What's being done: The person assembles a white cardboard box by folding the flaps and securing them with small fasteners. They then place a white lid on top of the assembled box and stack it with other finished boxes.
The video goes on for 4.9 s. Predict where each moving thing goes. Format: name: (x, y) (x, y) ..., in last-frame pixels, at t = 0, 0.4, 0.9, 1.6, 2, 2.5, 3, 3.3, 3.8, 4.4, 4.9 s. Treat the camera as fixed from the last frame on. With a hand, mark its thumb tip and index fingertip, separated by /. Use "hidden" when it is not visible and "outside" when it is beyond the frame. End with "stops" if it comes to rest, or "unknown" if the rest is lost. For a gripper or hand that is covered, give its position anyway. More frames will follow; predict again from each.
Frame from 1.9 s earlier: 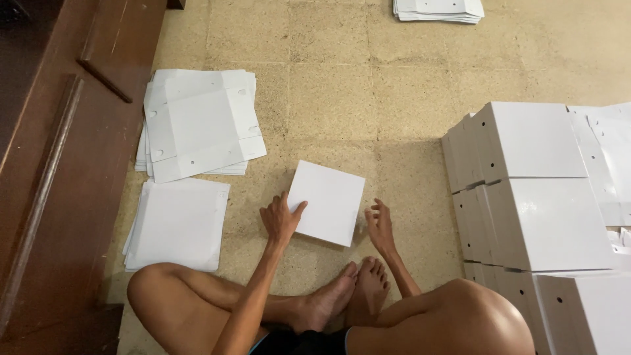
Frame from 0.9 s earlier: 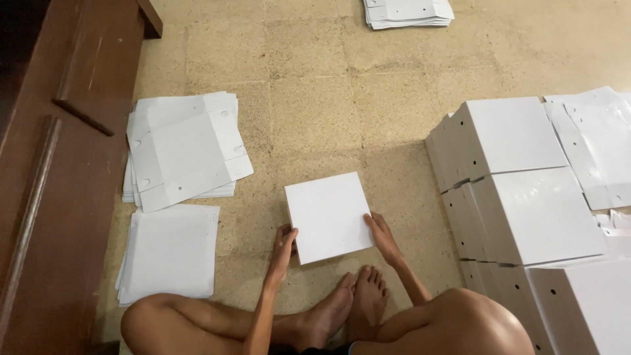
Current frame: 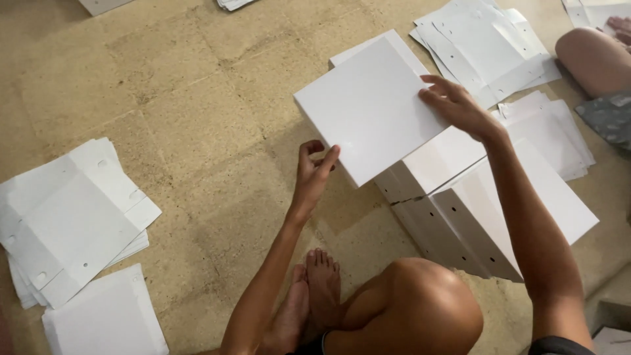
white lidded cardboard box: (373, 110) (427, 115) (442, 127) (452, 128) stops
flat white and grey cardboard box blank: (71, 229) (71, 229) (71, 229) (71, 229) (71, 229) (71, 229) (71, 229) (71, 229) (80, 222) (65, 223) (92, 213)
left hand: (341, 146)/(320, 141) (405, 143)/(380, 141) (423, 154)/(396, 152) (331, 183)/(319, 182) (225, 255)/(222, 259) (177, 290)/(179, 296) (119, 306)/(122, 308) (93, 285)/(71, 295) (76, 269)/(56, 285) (44, 281)/(42, 283) (58, 274)/(51, 277)
right hand: (422, 94)/(420, 83) (479, 97)/(477, 90) (488, 109)/(482, 100) unknown

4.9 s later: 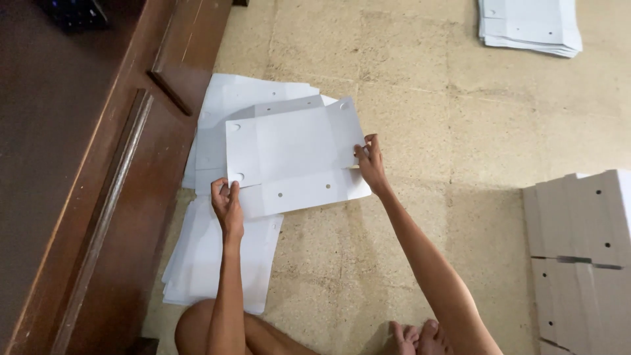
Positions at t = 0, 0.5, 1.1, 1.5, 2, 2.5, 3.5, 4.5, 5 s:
flat white and grey cardboard box blank: (295, 154) (361, 189) (390, 230) (394, 243) (397, 246) (395, 246) (496, 248) (399, 250) (400, 246)
left hand: (234, 182)/(228, 181) (296, 205)/(289, 190) (330, 247)/(322, 239) (334, 259)/(327, 251) (346, 269)/(327, 250) (344, 268)/(320, 247) (433, 270)/(403, 237) (348, 265)/(335, 255) (354, 260)/(350, 253)
right hand: (359, 145)/(364, 142) (425, 186)/(430, 184) (441, 255)/(445, 249) (447, 272)/(445, 265) (450, 280)/(449, 265) (443, 274)/(445, 264) (553, 250)/(551, 245) (440, 283)/(471, 276) (442, 263)/(450, 256)

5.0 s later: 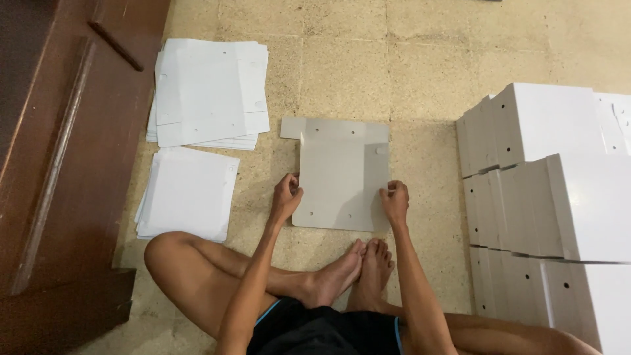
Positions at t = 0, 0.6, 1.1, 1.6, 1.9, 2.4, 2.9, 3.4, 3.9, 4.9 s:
flat white and grey cardboard box blank: (340, 175) (332, 168) (327, 170) stops
left hand: (302, 190)/(298, 185) (301, 206)/(294, 177) (316, 196)/(304, 174) (308, 195)/(315, 171) (331, 201)/(318, 175) (322, 177)/(320, 149) (333, 174)/(320, 151) (329, 165)/(321, 143) (327, 166)/(322, 142) (315, 236)/(314, 203)
right hand: (383, 190)/(391, 184) (377, 200)/(385, 173) (357, 195)/(361, 175) (352, 192)/(352, 172) (331, 197)/(342, 176) (339, 177)/(340, 154) (336, 173)/(341, 154) (333, 169)/(341, 149) (327, 175)/(345, 147) (356, 235)/(356, 200)

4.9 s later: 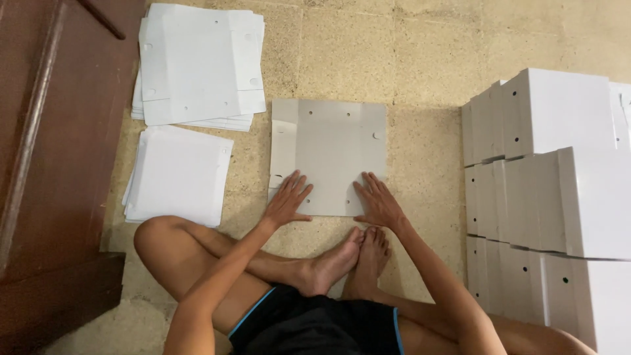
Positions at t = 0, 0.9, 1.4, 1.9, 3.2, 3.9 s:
left hand: (311, 220)/(311, 187) (277, 199)/(274, 182) (277, 196)/(271, 188) (271, 189)/(266, 190) (274, 191)/(268, 181) (277, 176)/(271, 165)
right hand: (354, 220)/(355, 185) (360, 194)/(358, 188) (364, 187)/(363, 180) (364, 186)/(361, 177) (358, 192)/(359, 187) (351, 179)/(357, 159)

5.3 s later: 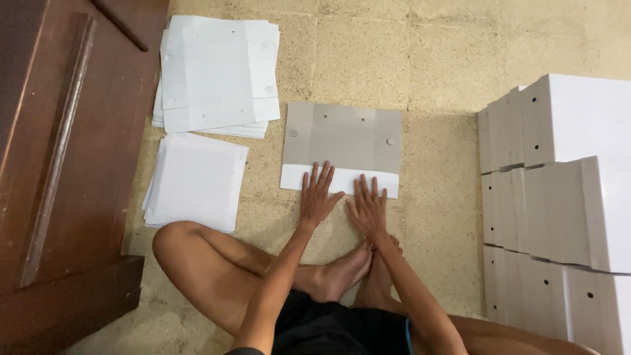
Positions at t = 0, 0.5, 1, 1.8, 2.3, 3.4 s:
left hand: (344, 192)/(335, 167) (341, 189)/(333, 166) (337, 185)/(334, 166) (332, 200)/(331, 180) (326, 206)/(320, 183) (325, 192)/(320, 183)
right hand: (347, 200)/(355, 179) (339, 205)/(352, 183) (332, 208)/(349, 187) (347, 196)/(362, 191) (346, 202)/(361, 190) (351, 201)/(362, 186)

